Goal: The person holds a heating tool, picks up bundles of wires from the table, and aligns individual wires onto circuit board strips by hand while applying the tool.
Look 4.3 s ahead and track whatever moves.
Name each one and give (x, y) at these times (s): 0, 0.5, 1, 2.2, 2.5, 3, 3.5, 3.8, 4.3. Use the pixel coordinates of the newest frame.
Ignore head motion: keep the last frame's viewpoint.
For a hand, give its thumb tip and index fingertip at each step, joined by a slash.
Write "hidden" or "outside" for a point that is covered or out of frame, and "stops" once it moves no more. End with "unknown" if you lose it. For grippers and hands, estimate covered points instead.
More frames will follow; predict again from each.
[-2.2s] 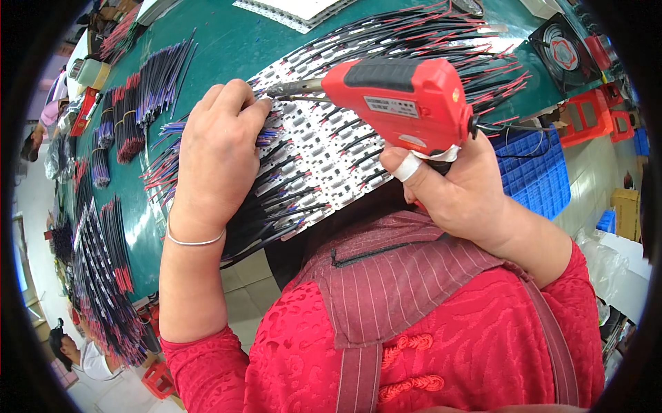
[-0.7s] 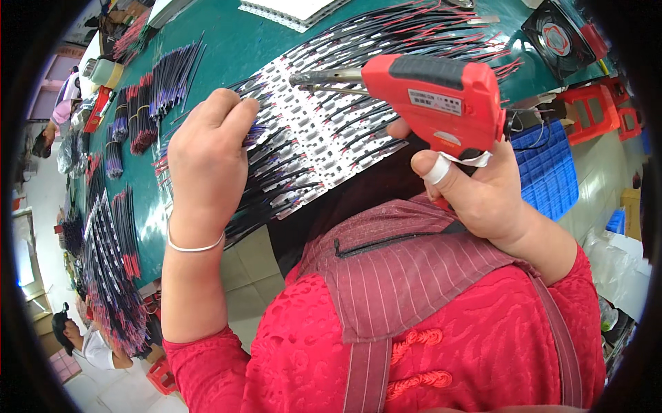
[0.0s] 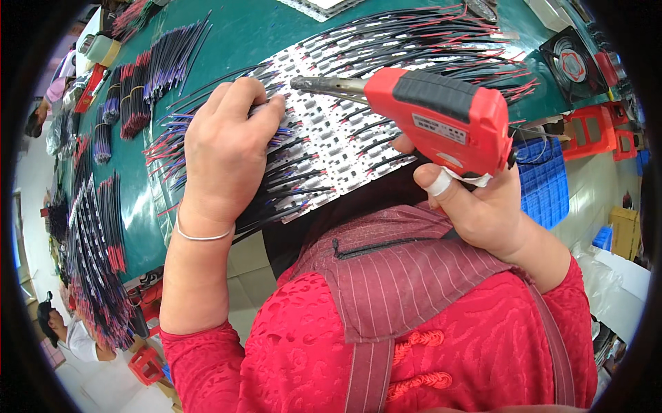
red soldering gun: (439, 116) (427, 117) (420, 120) (442, 114) (440, 116) (430, 120) (437, 118) (450, 114) (466, 122)
handful of black wires with purple and red ends: (222, 139) (218, 142) (219, 140) (214, 134) (215, 135) (217, 138) (219, 139) (220, 139) (200, 146)
left hand: (267, 115)/(276, 105) (258, 118)/(276, 100) (268, 117)/(273, 108) (247, 114)/(271, 97) (242, 119)/(275, 96) (260, 116)/(280, 101) unknown
right hand: (416, 178)/(415, 132) (406, 177)/(408, 129) (410, 176)/(405, 121) (425, 171)/(417, 136) (421, 172)/(415, 141) (411, 184)/(411, 145) (413, 190)/(409, 146) (431, 172)/(425, 124) (440, 178)/(439, 132)

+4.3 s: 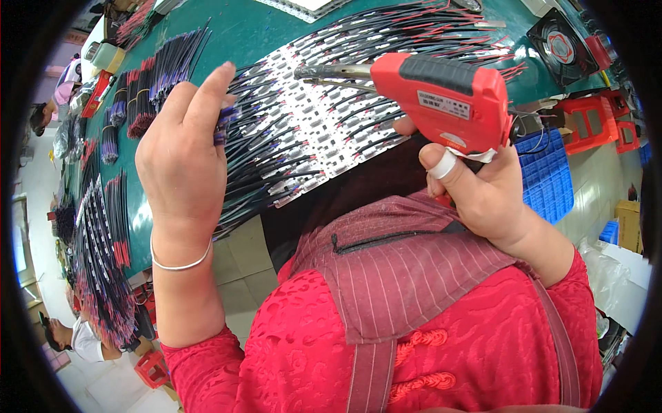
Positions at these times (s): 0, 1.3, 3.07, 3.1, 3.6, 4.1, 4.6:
red soldering gun: (443, 99) (432, 109) (416, 117) (415, 117) (427, 109) (427, 110) (417, 117)
handful of black wires with purple and red ends: (197, 136) (220, 149) (224, 148) (225, 147) (224, 146) (214, 140) (216, 142)
left hand: (203, 121)/(231, 74) (258, 125)/(273, 109) (253, 132)/(274, 106) (253, 132)/(274, 106) (255, 128)/(275, 107) (241, 128)/(269, 104) (240, 127)/(269, 104)
right hand: (422, 156)/(417, 112) (414, 168)/(407, 119) (405, 174)/(399, 134) (405, 174)/(397, 134) (410, 171)/(402, 122) (410, 171)/(405, 126) (402, 175)/(399, 134)

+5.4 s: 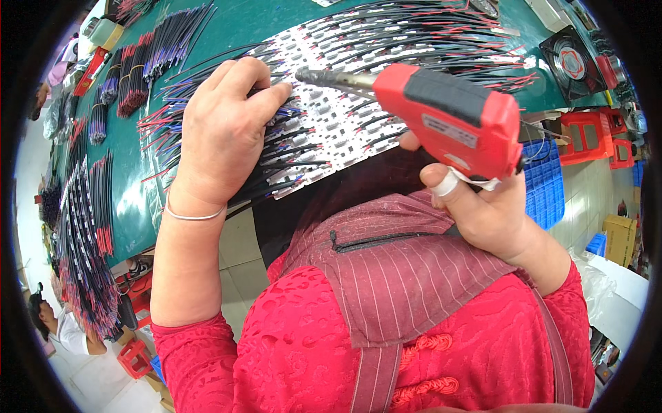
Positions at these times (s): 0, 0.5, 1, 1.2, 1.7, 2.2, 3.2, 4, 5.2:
red soldering gun: (449, 116) (459, 113) (474, 115) (478, 118) (466, 125) (459, 130) (445, 134) (465, 134) (450, 139)
handful of black wires with purple and red ends: (219, 124) (217, 122) (212, 135) (217, 139) (224, 138) stops
left hand: (255, 105)/(285, 87) (264, 104)/(281, 89) (234, 110)/(276, 54) (248, 119)/(282, 82) (270, 119)/(288, 101) (275, 119)/(288, 106) (276, 119)/(286, 108) (267, 118)/(286, 104) (271, 119)/(293, 102)
right hand: (423, 181)/(422, 134) (432, 178)/(429, 131) (447, 175)/(446, 127) (446, 181)/(447, 136) (442, 189)/(438, 145) (438, 190)/(436, 151) (425, 195)/(423, 158) (443, 194)/(441, 158) (430, 200)/(429, 167)

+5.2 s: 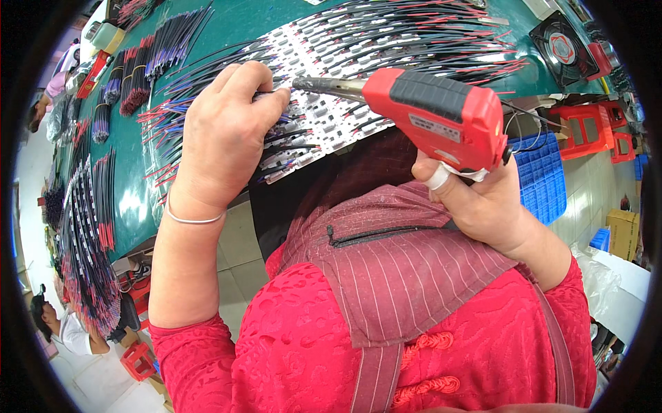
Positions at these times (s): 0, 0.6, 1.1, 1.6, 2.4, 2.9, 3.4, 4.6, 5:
red soldering gun: (434, 116) (454, 109) (465, 117) (475, 121) (464, 128) (458, 130) (448, 134) (464, 131) (461, 134)
handful of black wires with purple and red ends: (219, 124) (220, 123) (220, 124) (231, 136) (230, 147) (232, 147) (231, 147) (233, 145) (225, 139)
left hand: (265, 108)/(285, 91) (272, 106)/(282, 95) (261, 108)/(284, 86) (265, 112)/(281, 72) (266, 122)/(291, 102) (272, 123)/(292, 105) (273, 121)/(290, 106) (271, 123)/(292, 105) (259, 121)/(289, 103)
right hand: (419, 177)/(416, 145) (426, 169)/(425, 128) (440, 175)/(439, 131) (448, 179)/(447, 138) (442, 187)/(438, 143) (438, 191)/(435, 157) (433, 187)/(426, 147) (442, 187)/(439, 152) (437, 188)/(432, 153)

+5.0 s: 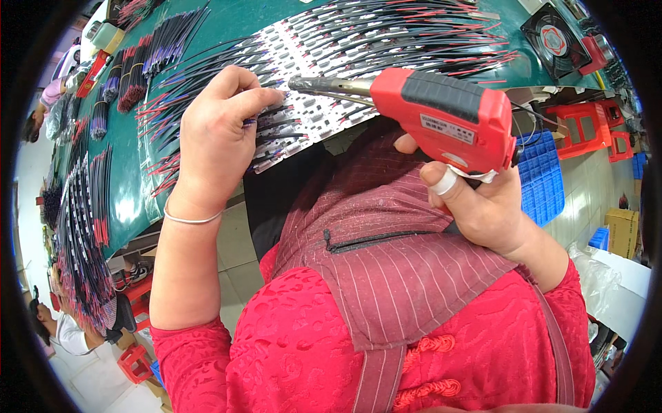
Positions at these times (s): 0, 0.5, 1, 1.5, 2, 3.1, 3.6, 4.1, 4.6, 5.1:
red soldering gun: (445, 118) (437, 118) (439, 116) (447, 114) (456, 113) (468, 115) (469, 126) (459, 129) (451, 131) (443, 134)
handful of black wires with purple and red ends: (213, 131) (216, 131) (217, 132) (219, 132) (217, 135) (219, 145) (217, 156) (222, 156) stops
left hand: (247, 114)/(275, 95) (258, 110)/(279, 98) (264, 110)/(280, 99) (266, 110)/(280, 100) (252, 113)/(280, 96) (238, 121)/(269, 65) (254, 129)/(276, 100) (256, 136)/(285, 109) (261, 134)/(288, 110) (277, 126)/(283, 120)
right hand: (423, 174)/(416, 138) (418, 180)/(413, 150) (420, 174)/(415, 139) (428, 172)/(419, 148) (438, 168)/(427, 134) (442, 170)/(432, 136) (443, 183)/(436, 142) (434, 188)/(429, 148) (433, 189)/(425, 160) (426, 194)/(419, 164)

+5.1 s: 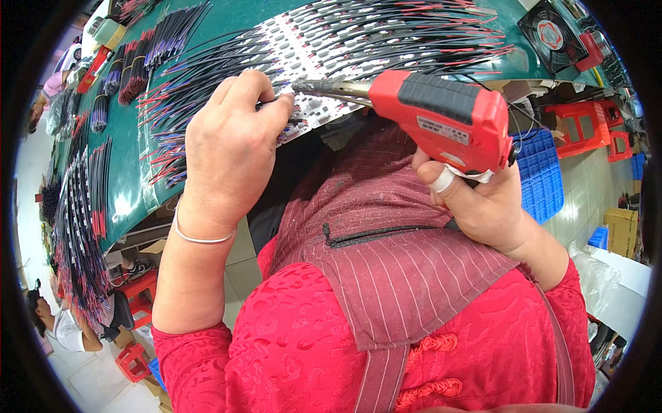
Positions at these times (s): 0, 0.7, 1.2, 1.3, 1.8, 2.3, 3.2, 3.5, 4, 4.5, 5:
red soldering gun: (441, 118) (461, 112) (448, 120) (445, 120) (437, 123) (460, 120) (447, 124) (449, 121) (469, 118) (451, 114) (452, 107)
handful of black wires with purple and red ends: (225, 140) (227, 140) hidden hidden hidden (227, 140) (215, 134) (218, 134) (225, 130) (216, 133) (206, 143)
right hand: (425, 177)/(418, 147) (434, 173)/(431, 132) (429, 177)/(425, 146) (429, 176)/(426, 145) (423, 175)/(419, 131) (436, 177)/(431, 134) (430, 180)/(425, 151) (432, 176)/(427, 147) (439, 174)/(436, 148) (434, 175)/(443, 124) (439, 171)/(444, 115)

